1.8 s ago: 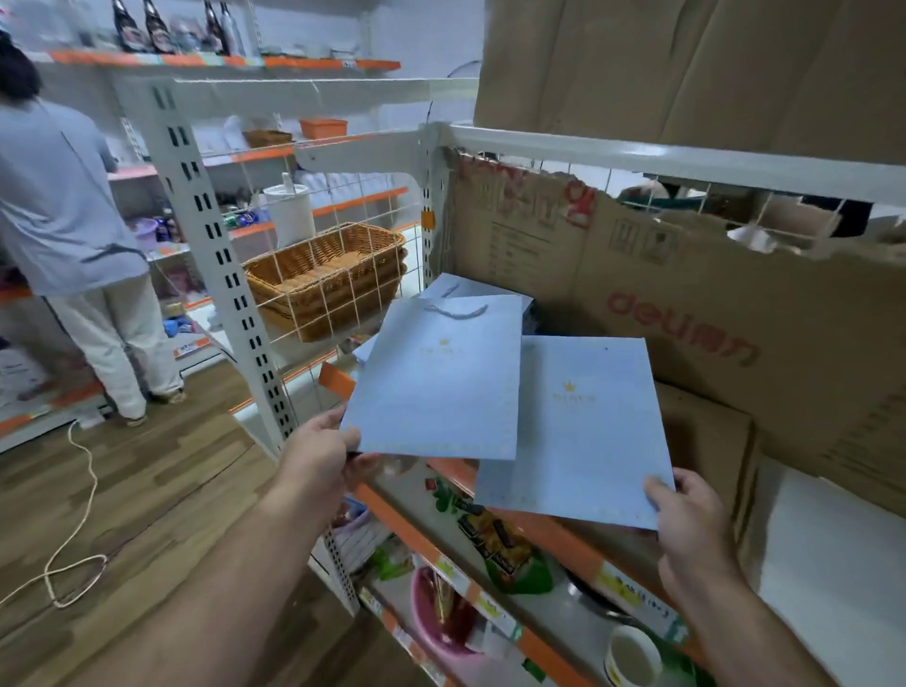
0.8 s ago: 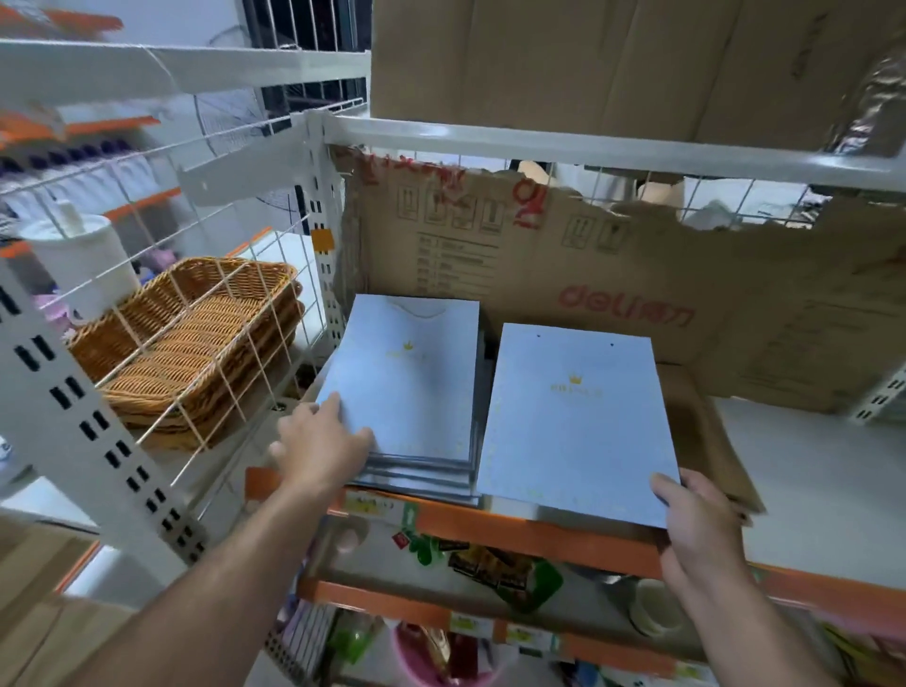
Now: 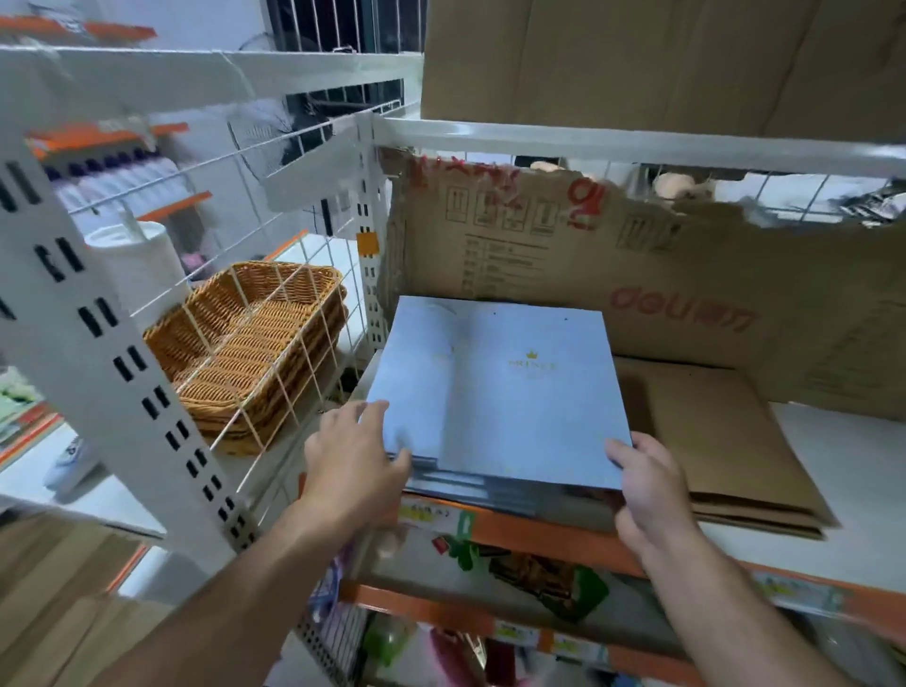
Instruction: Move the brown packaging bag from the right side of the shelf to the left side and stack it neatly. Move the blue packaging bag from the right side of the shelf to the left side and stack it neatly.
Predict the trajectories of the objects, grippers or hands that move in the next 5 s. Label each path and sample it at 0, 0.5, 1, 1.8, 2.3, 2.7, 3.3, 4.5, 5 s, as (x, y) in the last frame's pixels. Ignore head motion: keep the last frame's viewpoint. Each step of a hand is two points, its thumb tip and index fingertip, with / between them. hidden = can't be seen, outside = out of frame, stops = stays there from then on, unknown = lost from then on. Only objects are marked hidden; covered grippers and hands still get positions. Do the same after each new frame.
light blue paper bag with crown logo: (532, 391) (447, 364) (452, 373) stops
left hand: (406, 437)/(382, 392) (374, 486)/(359, 429) (365, 522)/(344, 459) (367, 526)/(353, 485) (508, 560)/(488, 510) outside/(791, 606) outside outside outside
right hand: (602, 446)/(596, 440) (505, 406)/(517, 430) (503, 416)/(528, 431) (471, 426)/(506, 387) (595, 546)/(627, 498) outside outside outside outside

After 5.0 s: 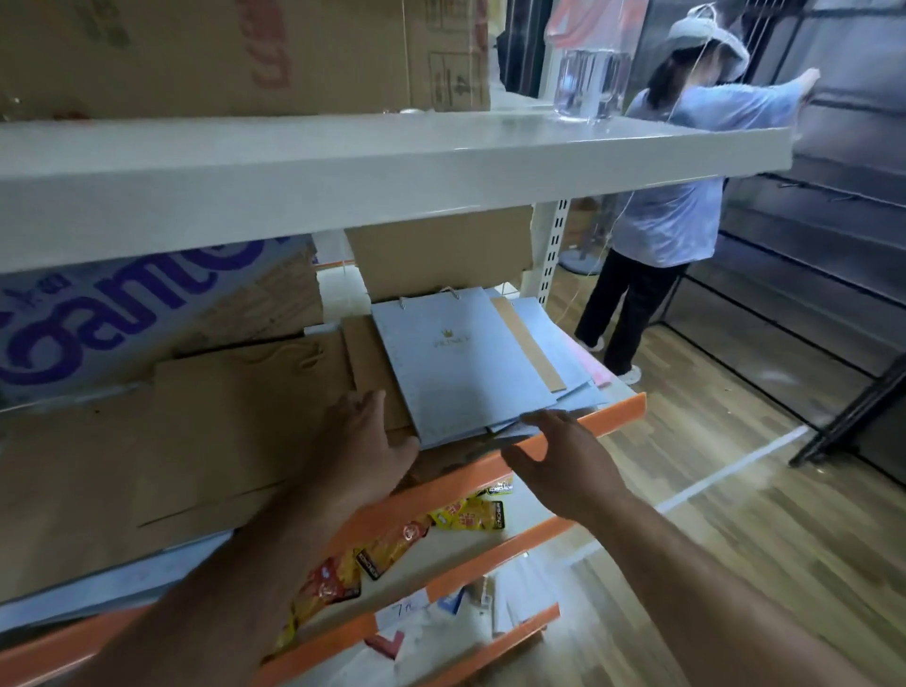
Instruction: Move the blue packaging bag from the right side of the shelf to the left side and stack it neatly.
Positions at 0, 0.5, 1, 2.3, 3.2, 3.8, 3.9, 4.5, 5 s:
brown kraft paper bag: (371, 368) (375, 366) (365, 372) outside outside outside outside outside outside
light blue paper bag with crown logo and handles: (460, 361) (459, 363) (462, 357) outside outside outside outside outside hidden
left hand: (417, 433)/(379, 389) (404, 366)/(355, 348) (400, 404)/(386, 376) unknown
right hand: (505, 446)/(519, 411) (493, 404)/(533, 379) (516, 388)/(549, 385) outside outside outside outside outside outside

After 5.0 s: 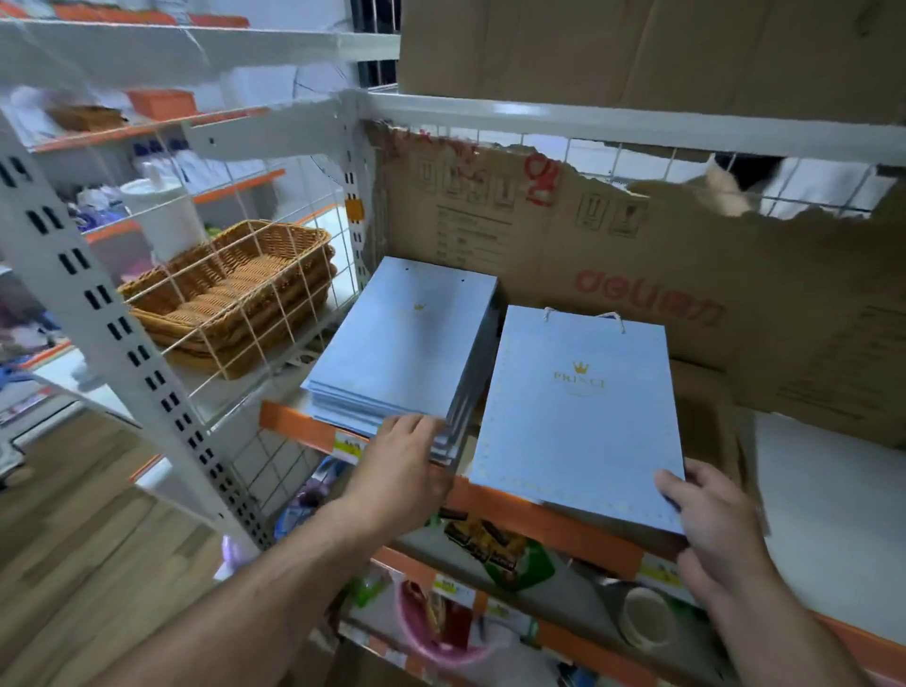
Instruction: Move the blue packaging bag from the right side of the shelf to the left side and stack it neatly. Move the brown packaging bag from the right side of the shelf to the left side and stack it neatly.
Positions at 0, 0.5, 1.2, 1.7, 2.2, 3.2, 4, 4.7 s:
light blue paper bag with crown logo and handles: (580, 411) (453, 360) (399, 325) (390, 327) (393, 338) stops
left hand: (452, 467)/(446, 416) (346, 431)/(315, 356) (334, 426)/(315, 379) (338, 424)/(316, 378) (335, 425)/(313, 384) (338, 424)/(327, 357) (345, 408)/(318, 336) (551, 571)/(566, 480)
right hand: (653, 473)/(649, 464) (502, 413)/(505, 407) (438, 376)/(437, 378) (360, 402)/(397, 350) (354, 337)/(408, 321) (380, 336)/(416, 297) (399, 349)/(436, 312) (599, 618)/(654, 566)

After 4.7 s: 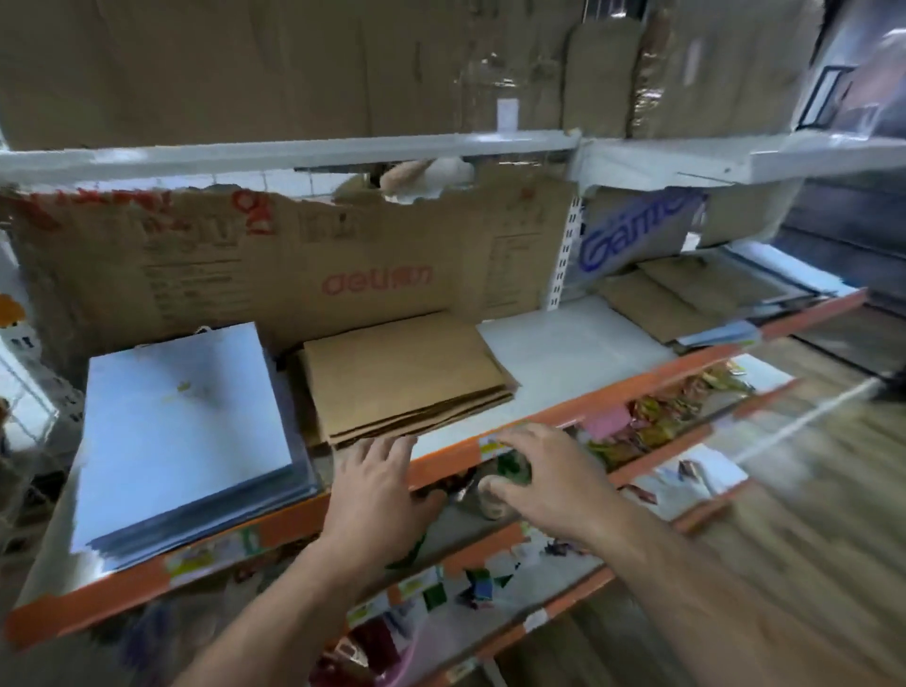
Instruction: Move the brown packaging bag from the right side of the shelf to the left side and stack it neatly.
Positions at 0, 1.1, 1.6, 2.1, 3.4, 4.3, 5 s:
brown kraft paper bag with rope handles: (704, 283) (704, 283) (704, 283) (704, 283) (704, 283) (690, 299) (737, 296)
light blue paper bag with crown logo and handles: (786, 265) (786, 265) (786, 265) (786, 265) (779, 258) (754, 273) (790, 269)
left hand: (448, 478)/(418, 421) (809, 373)/(780, 347) (807, 316)/(786, 303) (804, 285)/(784, 271) (806, 271)/(776, 267) (714, 299)/(679, 282) (764, 312)/(746, 292)
right hand: (488, 475)/(492, 428) (842, 384)/(834, 366) (834, 322)/(829, 310) (834, 286)/(828, 276) (827, 267)/(829, 260) (808, 278)/(799, 275) (854, 285)/(849, 276)

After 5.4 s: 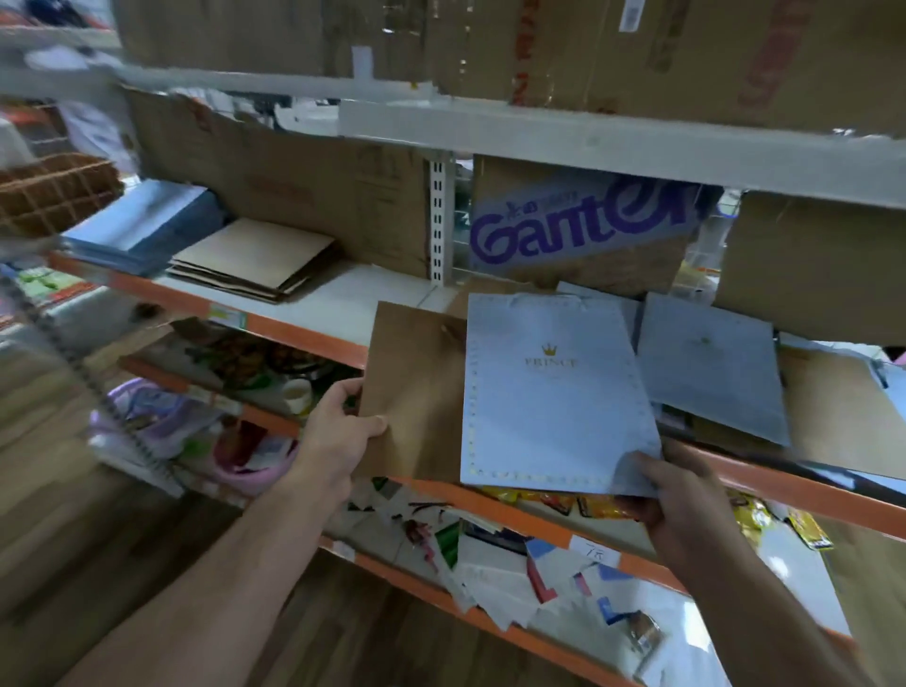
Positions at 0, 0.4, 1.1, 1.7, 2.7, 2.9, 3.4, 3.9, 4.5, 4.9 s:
brown kraft paper bag with rope handles: (420, 394) (316, 392) (181, 341) (200, 272) (240, 239) (239, 235) (263, 257) stops
light blue paper bag with crown logo and handles: (555, 390) (446, 368) (287, 311) (290, 257) (265, 247) (262, 248) (228, 234) (158, 217) (137, 212) (138, 217)
left hand: (385, 414)/(374, 381) (268, 416)/(258, 387) (114, 347)/(110, 323) (156, 278)/(152, 258) (198, 267)/(221, 245) (199, 261)/(222, 242) (141, 239)/(151, 214) (64, 227)/(71, 199) (44, 229)/(66, 206) (53, 237)/(69, 209)
right hand: (629, 461)/(622, 440) (506, 423)/(496, 402) (304, 341)/(300, 332) (306, 276)/(303, 270) (255, 265)/(253, 257) (250, 266)/(251, 258) (220, 251)/(218, 242) (147, 231)/(146, 225) (103, 227)/(140, 212) (94, 233)/(134, 224)

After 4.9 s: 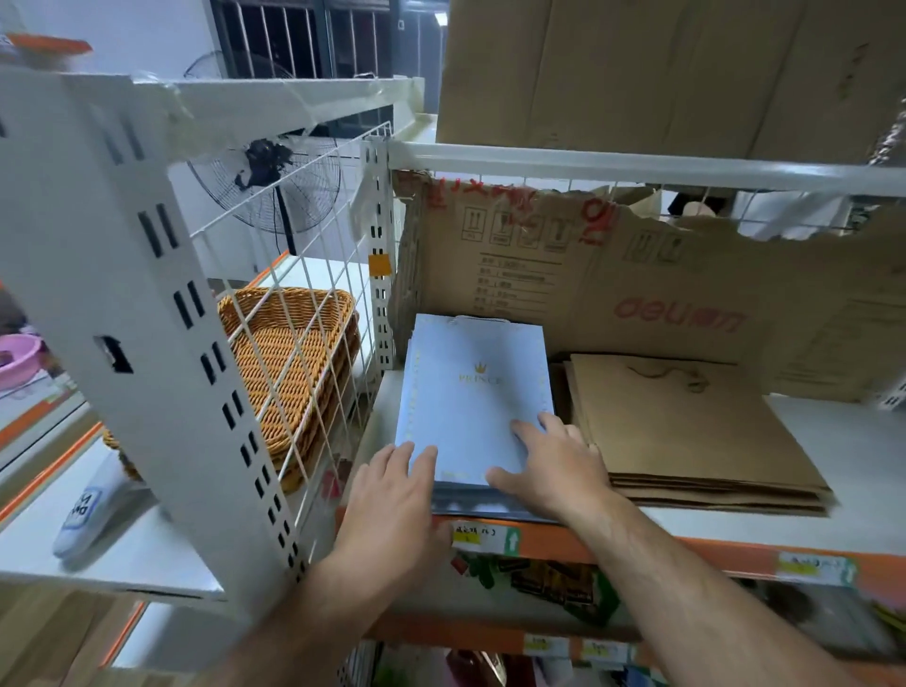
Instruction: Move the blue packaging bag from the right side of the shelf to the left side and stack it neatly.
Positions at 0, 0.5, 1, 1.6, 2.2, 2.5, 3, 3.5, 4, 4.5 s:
left hand: (455, 506)/(432, 429) (574, 561)/(555, 487) outside outside outside outside outside outside outside outside
right hand: (490, 465)/(513, 421) (637, 546)/(654, 496) outside outside outside outside outside outside outside outside

